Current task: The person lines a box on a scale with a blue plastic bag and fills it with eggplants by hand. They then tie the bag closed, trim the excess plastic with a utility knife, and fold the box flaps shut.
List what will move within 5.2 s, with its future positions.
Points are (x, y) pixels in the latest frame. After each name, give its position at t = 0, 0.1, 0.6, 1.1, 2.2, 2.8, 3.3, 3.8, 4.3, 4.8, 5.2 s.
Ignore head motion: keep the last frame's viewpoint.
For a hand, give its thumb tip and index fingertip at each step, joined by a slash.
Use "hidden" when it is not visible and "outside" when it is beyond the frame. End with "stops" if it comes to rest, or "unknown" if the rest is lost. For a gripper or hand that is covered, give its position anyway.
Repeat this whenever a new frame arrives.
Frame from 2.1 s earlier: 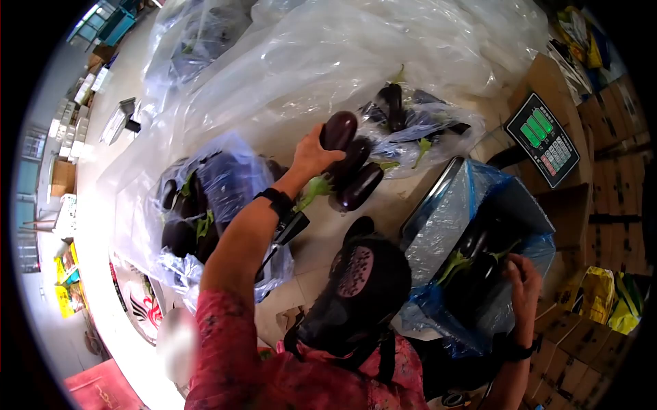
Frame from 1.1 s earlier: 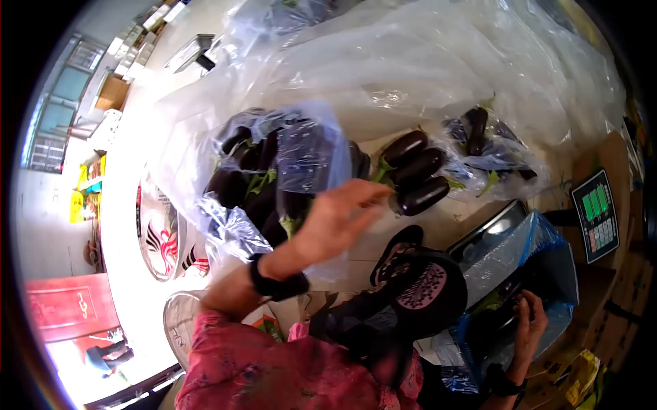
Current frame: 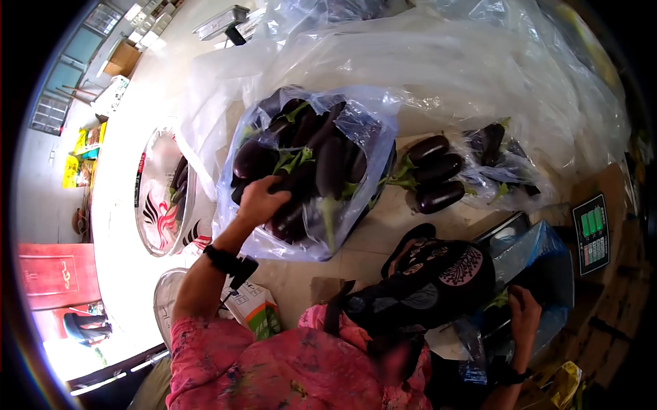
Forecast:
long purple eggplant: (295, 182) (282, 189) (303, 161) (550, 278) (488, 309) (482, 308) (482, 308) (482, 308) (482, 308) hidden hidden
blue plastic liner bag: (524, 282) (524, 282) (524, 282) (524, 282) (524, 282) (524, 282) (513, 304) (523, 308) (527, 325) (518, 318) (502, 329)
left hand: (282, 195)/(280, 181) (260, 192)/(273, 191) (305, 211)/(323, 167) (553, 326)/(548, 289) (510, 308)/(522, 298) (542, 308)/(554, 295) (552, 248)/(565, 229) (566, 251)/(570, 243) (548, 322)/(551, 312) (534, 284)/(548, 266) (495, 347)/(508, 331)
right hand: (514, 296)/(516, 288) (514, 297)/(515, 289) (540, 303)/(543, 294) (542, 338)/(542, 329) (511, 308)/(520, 305) (565, 331)/(568, 329) (565, 316)/(563, 314) (574, 324)/(574, 325) (550, 337)/(560, 333) (516, 373)/(524, 361) (494, 392)/(499, 387)

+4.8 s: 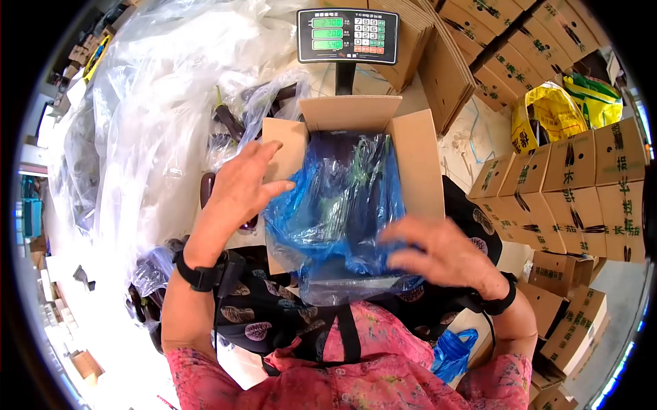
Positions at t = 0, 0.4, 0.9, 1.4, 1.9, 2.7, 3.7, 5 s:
blue plastic liner bag: (344, 210) (359, 225) (363, 228) (368, 201) (360, 183) (356, 187) (350, 196) (352, 212)
left hand: (288, 189)/(280, 158) (324, 282)/(323, 252) (296, 282)/(302, 272) (372, 194)/(376, 176) (341, 183)/(339, 144) (352, 219)/(351, 210) (339, 191)/(343, 184) (344, 198)/(348, 156)
right hand: (399, 261)/(395, 237) (434, 280)/(434, 268) (439, 274)/(436, 268) (393, 193)/(383, 174) (356, 188)/(353, 166) (373, 160)/(369, 154) (357, 220)/(354, 209) (363, 279)/(356, 241)

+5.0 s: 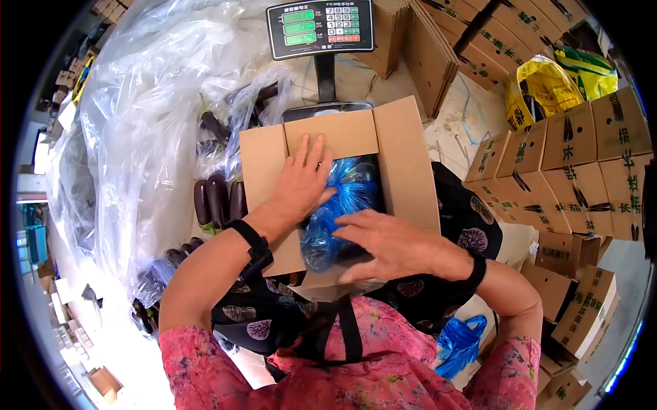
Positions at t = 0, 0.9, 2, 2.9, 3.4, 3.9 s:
brown cardboard box: (337, 195) (336, 190) (318, 198) stops
left hand: (329, 193)/(328, 150) (329, 226)/(328, 155) (344, 185)/(354, 156) stops
right hand: (349, 277)/(341, 238) (354, 233)/(357, 191) (352, 262)/(342, 222) (349, 258)/(350, 256) (359, 279)/(350, 272) (365, 266)/(356, 248)

